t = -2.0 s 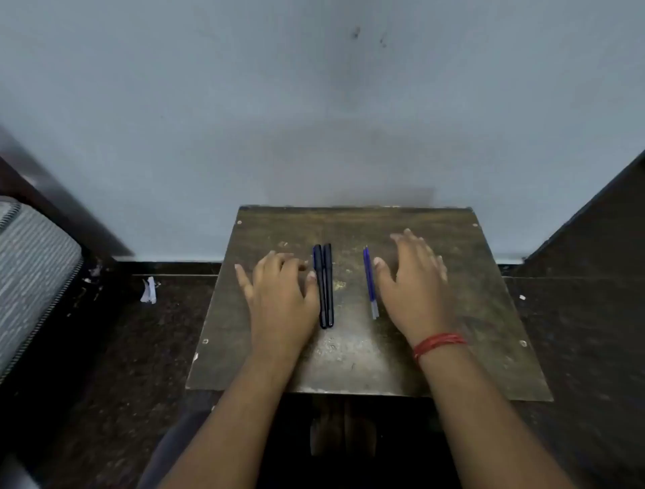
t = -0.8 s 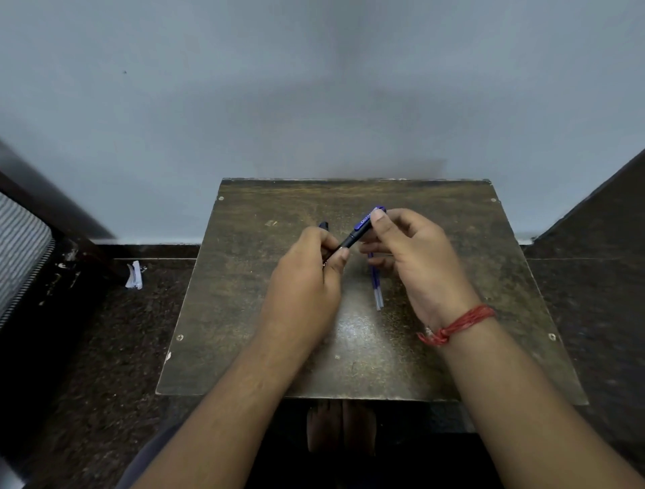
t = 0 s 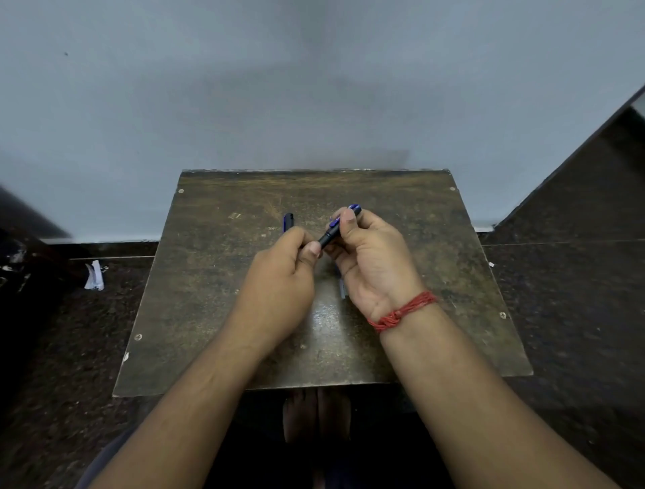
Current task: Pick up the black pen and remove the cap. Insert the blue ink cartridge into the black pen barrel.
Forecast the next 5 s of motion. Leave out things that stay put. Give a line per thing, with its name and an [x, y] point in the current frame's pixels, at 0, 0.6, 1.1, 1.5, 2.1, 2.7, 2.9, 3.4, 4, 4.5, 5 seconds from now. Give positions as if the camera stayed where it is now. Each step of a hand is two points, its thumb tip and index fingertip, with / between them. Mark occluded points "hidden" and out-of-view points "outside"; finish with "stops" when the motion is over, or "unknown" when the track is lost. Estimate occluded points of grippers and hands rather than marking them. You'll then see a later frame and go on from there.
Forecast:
black pen barrel: [319, 244] [285, 228] [296, 234] [317, 240] stops
black pen cap with blue clip: [346, 217] [364, 229] [362, 244] stops
black pen grip with blue tip: hidden [299, 206] [312, 211] [337, 218] [331, 212] [333, 212] stops
left hand: [316, 243]/[318, 259] [279, 228]/[289, 247] [292, 234]/[298, 251] [314, 242]/[314, 260] [303, 230]/[319, 262] [307, 237]/[321, 259] stops
right hand: [342, 213]/[337, 218] [356, 228]/[368, 229] [363, 194]/[364, 209] [325, 218]/[332, 223] [328, 216]/[318, 209] [330, 213]/[327, 205] [326, 218]/[333, 213] [326, 215]/[337, 214] [329, 215]/[334, 214] [331, 213]/[337, 210] [341, 223]/[334, 202]

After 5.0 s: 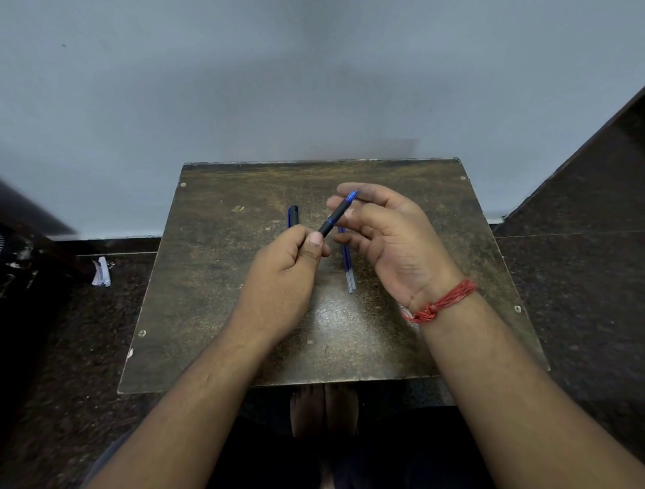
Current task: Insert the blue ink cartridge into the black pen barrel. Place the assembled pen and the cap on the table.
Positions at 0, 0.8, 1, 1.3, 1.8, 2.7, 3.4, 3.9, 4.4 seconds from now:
black pen grip with blue tip: [344, 206] [345, 206] [344, 206] [346, 205] [406, 171] hidden hidden [390, 238] [390, 238]
blue ink cartridge: hidden hidden hidden hidden [349, 210] [343, 206] [351, 206] [418, 194] [422, 238]
right hand: [347, 214]/[339, 193] [337, 206]/[342, 204] [350, 217]/[342, 193] [345, 202]/[344, 199] [409, 169]/[413, 162] [384, 221]/[393, 216] [332, 215]/[337, 228] [419, 187]/[412, 191] [413, 220]/[420, 218]

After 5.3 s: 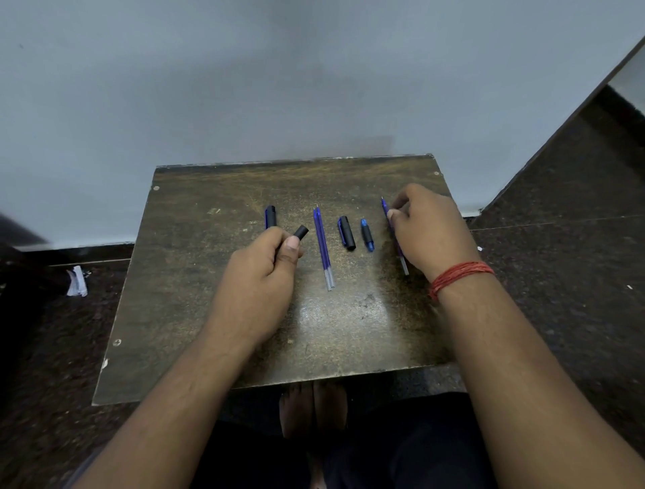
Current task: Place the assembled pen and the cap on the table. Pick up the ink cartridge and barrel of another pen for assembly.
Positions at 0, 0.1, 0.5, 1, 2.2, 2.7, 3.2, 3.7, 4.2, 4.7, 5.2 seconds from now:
black pen barrel: [299, 234] [297, 233] [291, 229] [290, 227] [288, 227] [296, 230] [297, 230] [298, 230] [292, 228] [293, 230] [297, 233]
black pen grip with blue tip: [367, 234] [367, 234] [367, 234] [367, 234] [367, 234] [367, 234] [367, 234] [367, 234] [367, 234] [361, 215] [355, 188]
blue ink cartridge: [394, 236] [385, 222] [385, 222] [385, 222] [385, 222] [385, 222] [385, 222] [385, 222] [385, 222] hidden hidden
blue ink cartridge: [326, 249] [326, 249] [326, 249] [322, 243] [336, 205] [339, 194] [317, 207] [310, 212] [304, 211] [305, 211] [310, 216]
left hand: [293, 238]/[300, 255] [291, 237]/[299, 256] [283, 232]/[293, 250] [282, 231]/[290, 250] [282, 229]/[288, 252] [289, 234]/[293, 254] [293, 234]/[297, 254] [293, 235]/[297, 253] [288, 233]/[295, 250] [288, 234]/[296, 252] [292, 237]/[296, 256]
right hand: [393, 205]/[395, 207] [385, 197]/[385, 201] [327, 236]/[331, 237] [332, 245]/[333, 244] [333, 208]/[355, 195] [331, 198]/[358, 183] [330, 191]/[336, 184] [328, 195]/[328, 194] [381, 188]/[378, 188] [365, 215]/[363, 206] [357, 185]/[361, 182]

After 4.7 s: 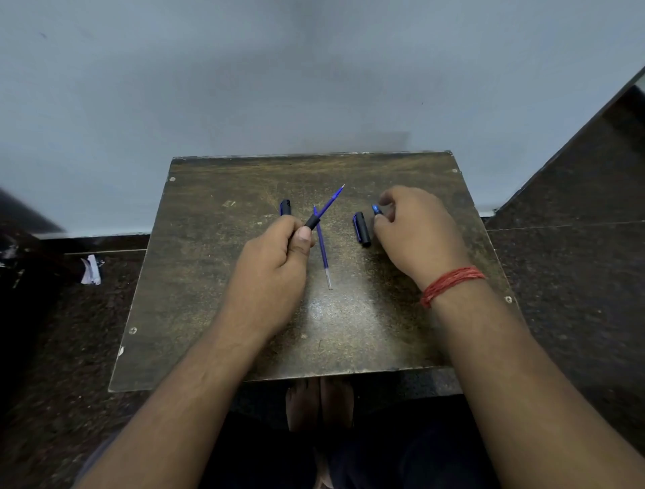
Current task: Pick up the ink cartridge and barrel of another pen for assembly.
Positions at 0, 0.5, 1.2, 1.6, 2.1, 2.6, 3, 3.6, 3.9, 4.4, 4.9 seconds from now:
black pen grip with blue tip: [378, 212] [374, 183] [368, 183] [345, 200] [339, 204] [338, 207] [341, 209] [337, 208] stops
blue ink cartridge: [328, 205] [330, 210] [333, 211] [327, 220] hidden hidden hidden hidden hidden hidden hidden
right hand: [382, 211]/[379, 202] [376, 180]/[380, 178] [372, 181]/[373, 176] [348, 202]/[345, 193] [342, 210]/[337, 198] [338, 215]/[333, 202] [334, 195]/[347, 213] [337, 198]/[344, 201] [342, 206]/[334, 189] [346, 202]/[341, 189] [339, 196]/[342, 193]

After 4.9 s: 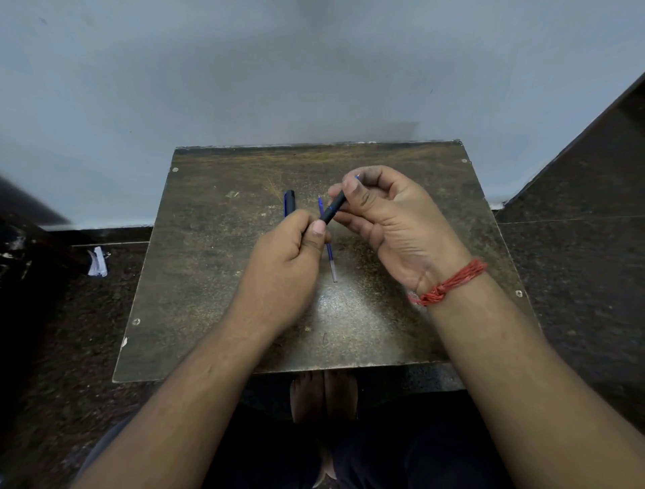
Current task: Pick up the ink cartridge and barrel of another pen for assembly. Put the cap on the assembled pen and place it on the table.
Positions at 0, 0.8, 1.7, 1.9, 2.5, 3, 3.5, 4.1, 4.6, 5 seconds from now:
black pen barrel: [324, 219] [325, 218] [321, 209] [305, 204] [305, 208] [329, 221] [316, 218] [315, 213] [367, 224] [398, 231]
black pen cap with blue clip: [369, 223] [369, 223] [369, 223] [369, 223] [362, 184] [385, 170] [340, 187] [339, 179] [382, 188] [383, 197]
black pen grip with blue tip: [342, 196] [344, 192] [341, 183] [318, 178] [320, 184] [346, 199] hidden hidden hidden hidden
left hand: [320, 222]/[329, 242] [320, 222]/[329, 243] [319, 213]/[321, 227] [300, 208]/[303, 223] [301, 213]/[302, 232] [321, 226]/[324, 237] [312, 222]/[315, 237] [318, 219]/[319, 230] [286, 206]/[287, 213] [285, 213]/[286, 221]
right hand: [345, 185]/[348, 182] [348, 190]/[341, 183] [364, 167]/[367, 171] [404, 178]/[408, 179] [353, 198]/[355, 190] [377, 170]/[391, 162] [332, 193]/[343, 177] [319, 204]/[324, 198] [384, 197]/[393, 196] [384, 204]/[397, 199]

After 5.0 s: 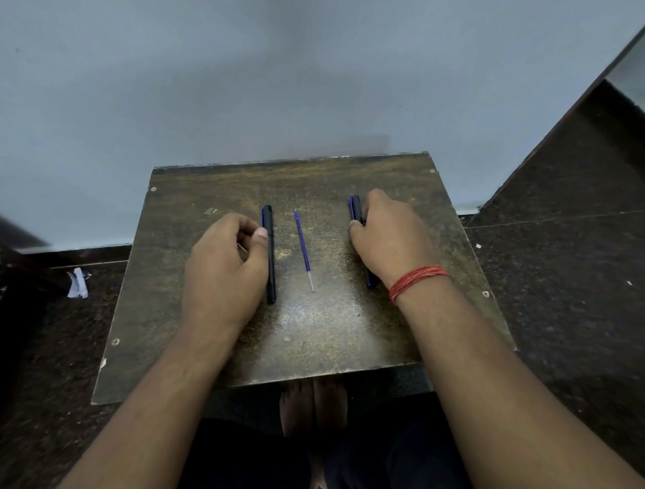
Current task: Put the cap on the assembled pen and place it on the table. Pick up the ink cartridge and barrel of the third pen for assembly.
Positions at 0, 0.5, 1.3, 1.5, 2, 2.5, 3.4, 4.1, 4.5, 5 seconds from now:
black pen barrel: [363, 242] [352, 250] [352, 250] [352, 250] [352, 250] [352, 250] hidden hidden hidden hidden
black pen: [270, 254] [268, 252] [278, 224] [293, 230] [303, 228] [294, 233] [277, 225] [301, 231] [301, 229] [291, 227]
black pen cap with blue clip: [267, 219] [264, 221] [296, 189] [316, 199] [324, 202] [393, 181] [328, 238] [328, 247] stops
left hand: [260, 228]/[262, 236] [279, 248]/[257, 255] [275, 229]/[278, 224] [287, 232]/[293, 237] [294, 231]/[304, 251] [284, 234]/[300, 255] [269, 224]/[288, 243] [294, 229]/[311, 250] [290, 225]/[310, 250] [282, 223]/[304, 247]
right hand: [357, 215]/[369, 210] [342, 197]/[355, 194] [334, 183]/[333, 201] [316, 191]/[318, 208] [321, 203]/[315, 208] [394, 178]/[387, 177] [332, 211]/[342, 218] [310, 195]/[324, 204] [313, 193]/[324, 198] [317, 192]/[310, 188]

